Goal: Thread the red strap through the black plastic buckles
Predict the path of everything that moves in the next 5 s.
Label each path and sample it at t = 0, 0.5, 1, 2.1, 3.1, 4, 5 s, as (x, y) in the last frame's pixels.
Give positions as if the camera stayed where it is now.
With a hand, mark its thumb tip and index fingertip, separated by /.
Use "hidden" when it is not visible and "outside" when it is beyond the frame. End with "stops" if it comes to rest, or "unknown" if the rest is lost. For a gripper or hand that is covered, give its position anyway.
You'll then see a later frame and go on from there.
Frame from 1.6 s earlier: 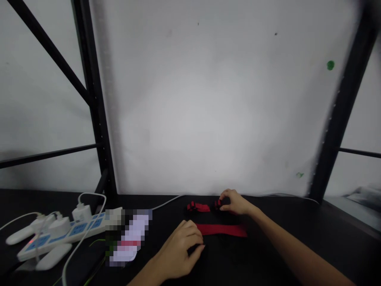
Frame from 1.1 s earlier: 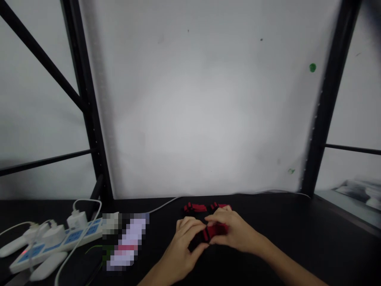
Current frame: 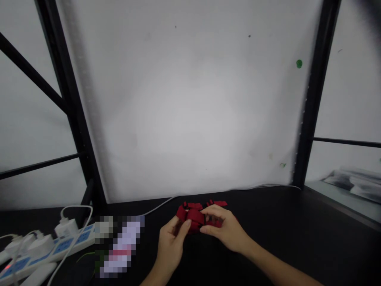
red strap: (195, 218) (215, 220) (200, 215) (194, 226) hidden hidden hidden
red strap: hidden hidden hidden (196, 207) (200, 229) (199, 221) (208, 222)
left hand: (190, 220)/(193, 219) (192, 232)/(199, 228) (177, 211)/(178, 210) (182, 251)/(187, 255) (193, 238)/(196, 224) (194, 222)/(198, 222) (194, 228)/(197, 229)
right hand: (199, 234)/(198, 218) (201, 235)/(201, 227) (222, 240)/(221, 225) (198, 222)/(196, 220) (205, 227)/(204, 225) (204, 231)/(203, 221) (214, 224)/(214, 220)

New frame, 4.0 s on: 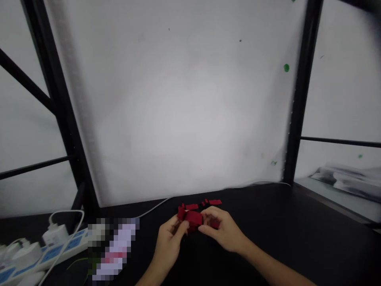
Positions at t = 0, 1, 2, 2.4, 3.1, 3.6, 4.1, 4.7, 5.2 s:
red strap: (194, 219) (202, 220) (199, 217) (195, 220) (220, 198) (206, 222) (206, 222) hidden hidden
red strap: (212, 203) (212, 203) (212, 203) (212, 203) (212, 203) (209, 203) (209, 206) (197, 230) (202, 224)
left hand: (188, 220)/(192, 221) (188, 226)/(192, 227) (181, 225)/(188, 222) (179, 217)/(182, 213) (188, 238)/(196, 237) (191, 249)/(196, 246) (189, 230)/(192, 217) (195, 235)/(199, 220) (197, 227)/(198, 223)
right hand: (198, 229)/(198, 219) (208, 222)/(208, 218) (212, 209)/(211, 209) (224, 247)/(218, 229) (210, 186)/(211, 194) (202, 205)/(200, 204) (206, 210)/(206, 210) (200, 227)/(200, 223) (196, 236)/(193, 222)

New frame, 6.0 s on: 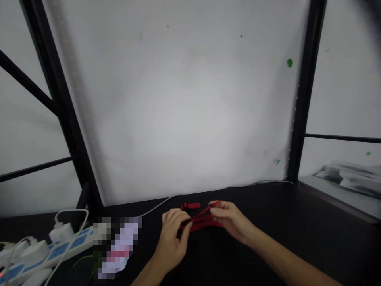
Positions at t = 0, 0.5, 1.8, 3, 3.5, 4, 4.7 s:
red strap: (190, 206) (190, 206) (188, 207) (204, 228) (196, 217) (212, 217) (199, 214)
left hand: (188, 222)/(191, 221) (188, 218)/(190, 214) (187, 243)/(193, 245) (196, 233)/(203, 228) (192, 217)/(193, 212) (195, 230)/(198, 221) (183, 216)/(186, 214)
right hand: (212, 212)/(210, 205) (216, 267)/(211, 235) (190, 209)/(188, 205) (201, 242)/(197, 223) (197, 228)/(197, 218) (202, 226)/(201, 219) (220, 259)/(217, 234)

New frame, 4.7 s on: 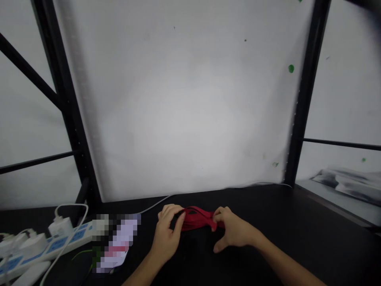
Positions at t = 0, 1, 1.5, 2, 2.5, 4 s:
red strap: (198, 213) (188, 204) (190, 215) (190, 213) (193, 212) hidden
stack of red straps: (199, 223) (199, 223) (200, 221) (194, 214) (197, 213) (204, 208)
left hand: (182, 214)/(185, 212) (183, 236)/(192, 241) (183, 237)/(187, 241) (182, 226)/(186, 223) (186, 226)/(191, 219) (171, 228)/(174, 219)
right hand: (217, 257)/(215, 232) (195, 202)/(192, 193) (200, 225)/(196, 220) (199, 224)/(195, 216) (207, 221)/(200, 215) (214, 215)/(213, 213)

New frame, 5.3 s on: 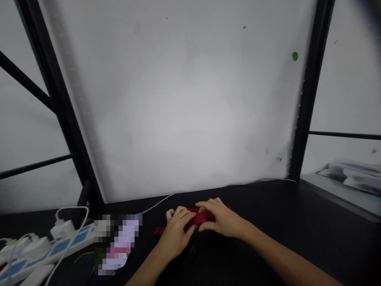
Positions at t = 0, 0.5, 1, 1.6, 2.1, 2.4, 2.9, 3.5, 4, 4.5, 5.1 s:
red strap: (193, 220) (180, 226) (185, 226) (190, 229) (198, 234) (192, 234) (193, 234) (196, 231) (208, 225) (214, 223) (203, 224)
black plastic buckle: hidden (210, 227) (205, 217) (198, 224) (197, 234) (196, 236) (198, 234) (206, 228) (212, 224) hidden hidden
black plastic buckle: hidden hidden hidden hidden hidden hidden hidden hidden (190, 247) (188, 253) (192, 227)
left hand: (194, 225)/(199, 218) (193, 225)/(194, 218) (197, 228)/(197, 223) (203, 233)/(202, 220) (199, 246)/(197, 231) (203, 251)/(197, 234) (205, 256)/(200, 235) (201, 240)/(199, 226) (194, 265)/(196, 235) (187, 272)/(192, 252) (190, 237)/(195, 220)
right hand: (200, 228)/(197, 209) (212, 238)/(210, 225) (207, 227)/(204, 215) (200, 226)/(199, 221) (208, 241)/(206, 236) (198, 242)/(197, 235) (202, 238)/(200, 239) (197, 229)/(198, 221) (226, 214)/(226, 218) (213, 218)/(212, 214) (204, 227)/(203, 223)

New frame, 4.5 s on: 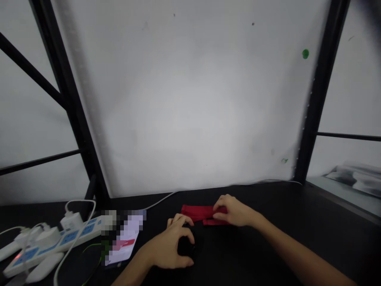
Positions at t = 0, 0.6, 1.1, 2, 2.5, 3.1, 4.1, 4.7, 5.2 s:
red strap: (217, 221) (206, 222) (204, 222) (196, 221) (200, 223) (197, 221) (198, 221) (205, 226) (208, 234)
black plastic buckle: (192, 249) (196, 224) (198, 223) (202, 222) (201, 227) (200, 218) (200, 221) (202, 226) (202, 218)
left hand: (190, 268)/(195, 248) (194, 233)/(199, 217) (198, 233)/(201, 216) (189, 217)/(187, 228) (197, 222)/(197, 220) (195, 219)/(197, 219) (199, 226)/(203, 216) (202, 231)/(206, 219) (204, 226)/(208, 216)
right hand: (216, 216)/(215, 213) (208, 224)/(207, 221) (202, 220)/(201, 220) (204, 236)/(196, 212) (200, 241)/(197, 227) (203, 227)/(195, 214) (201, 222)/(204, 224) (207, 227)/(209, 227) (207, 214)/(210, 217)

